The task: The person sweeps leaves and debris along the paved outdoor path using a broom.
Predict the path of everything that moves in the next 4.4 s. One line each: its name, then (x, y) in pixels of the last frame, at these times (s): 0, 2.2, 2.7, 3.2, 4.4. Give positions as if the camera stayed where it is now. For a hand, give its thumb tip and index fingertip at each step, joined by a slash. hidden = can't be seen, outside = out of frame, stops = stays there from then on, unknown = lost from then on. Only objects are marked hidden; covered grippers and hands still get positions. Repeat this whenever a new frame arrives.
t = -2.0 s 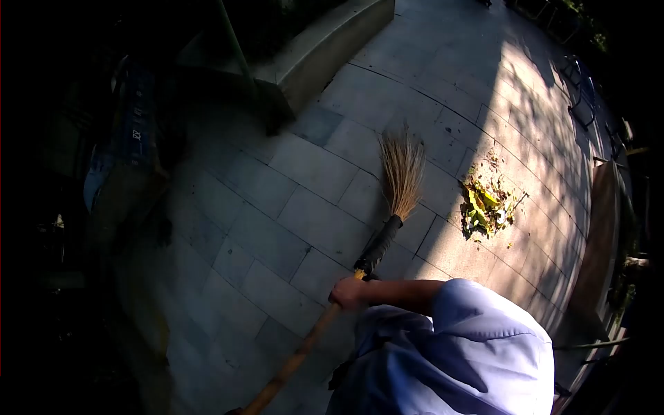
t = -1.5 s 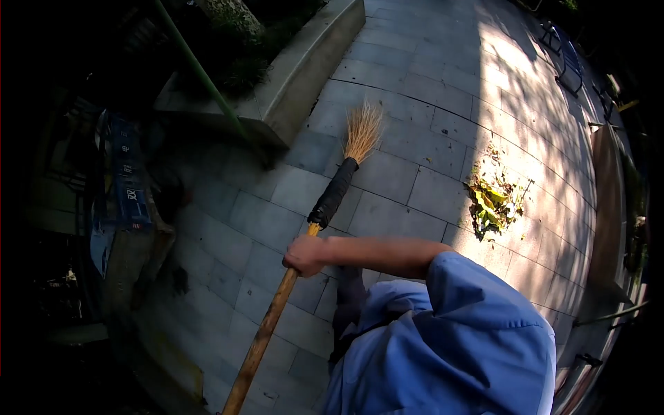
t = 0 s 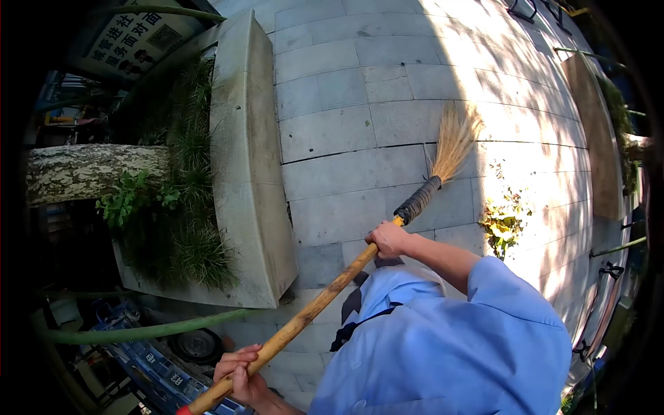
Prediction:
straw broom with wooden handle: (371, 251) outside outside outside outside
left hand: (236, 368)/(241, 365) outside outside unknown
right hand: (377, 251)/(373, 246) outside outside outside outside

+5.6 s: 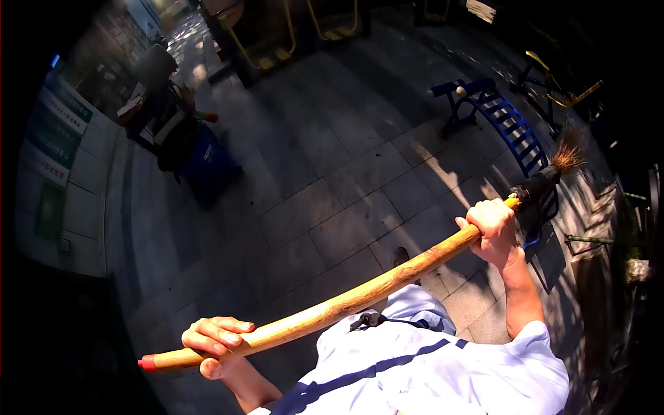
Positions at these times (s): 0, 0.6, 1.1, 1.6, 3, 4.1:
straw broom with wooden handle: (436, 255) (376, 38) (354, 20) (337, 21) (324, 37) (353, 18)
left hand: (213, 364)/(222, 348) (323, 37)/(324, 41) (338, 12)/(337, 11) (335, 8)/(333, 10) (354, 18)/(351, 23) outside/(412, 4)
right hand: (463, 219)/(475, 224) (387, 54)/(393, 52) (362, 31)/(365, 29) (337, 37)/(338, 35) (325, 54)/(322, 54) (356, 30)/(353, 30)

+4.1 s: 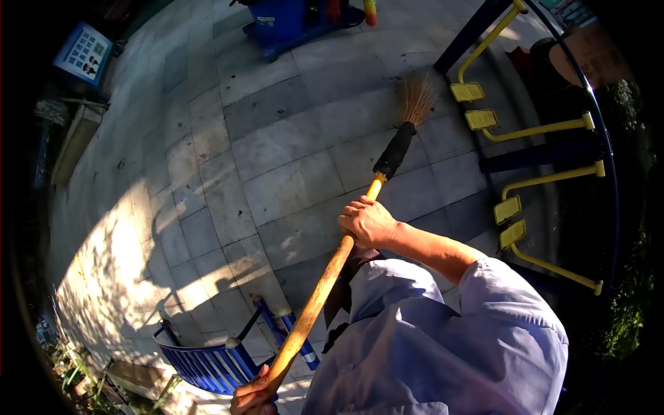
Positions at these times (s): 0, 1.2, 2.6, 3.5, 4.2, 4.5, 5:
straw broom with wooden handle: (353, 230) (467, 281) (407, 204) (224, 305) (138, 324) (114, 318) (124, 254)
left hand: (265, 411)/(257, 392) (453, 402)/(445, 396) (427, 292)/(423, 287) outside outside outside (103, 312)/(103, 312)
right hand: (350, 230)/(350, 225) (451, 263)/(453, 260) (390, 165)/(396, 160) (249, 274)/(243, 269) (159, 328)/(156, 324) (125, 323)/(123, 320) (155, 221)/(156, 215)

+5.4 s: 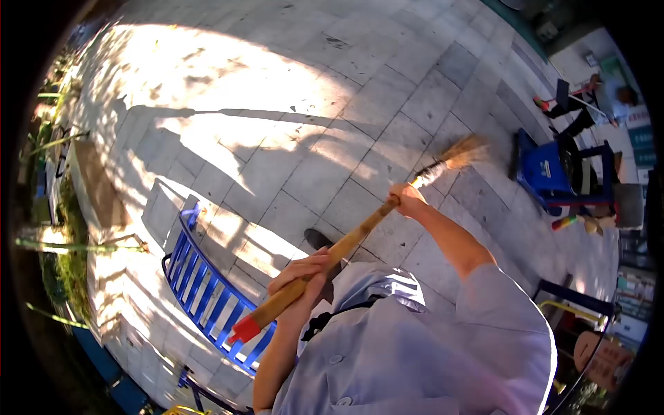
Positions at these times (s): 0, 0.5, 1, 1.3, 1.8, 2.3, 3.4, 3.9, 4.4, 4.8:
straw broom with wooden handle: (387, 207) (270, 173) (358, 147) (237, 130) (133, 138) (138, 106) (97, 102) (99, 85) (84, 84) (77, 92)
left hand: (324, 274)/(322, 270) (130, 326)/(131, 317) (289, 148)/(289, 141) (134, 179)/(133, 178) (67, 198)/(70, 198) (84, 101)/(85, 103) (46, 157)/(48, 159) (69, 93)/(69, 95) unknown
right hand: (393, 200)/(394, 198) (262, 193)/(263, 189) (384, 158)/(388, 156) (264, 145)/(271, 143) (175, 132)/(180, 128) (168, 128)/(171, 125) (104, 112)/(104, 110) (118, 95)/(121, 92) (85, 97)/(87, 95) (84, 104)/(84, 102)

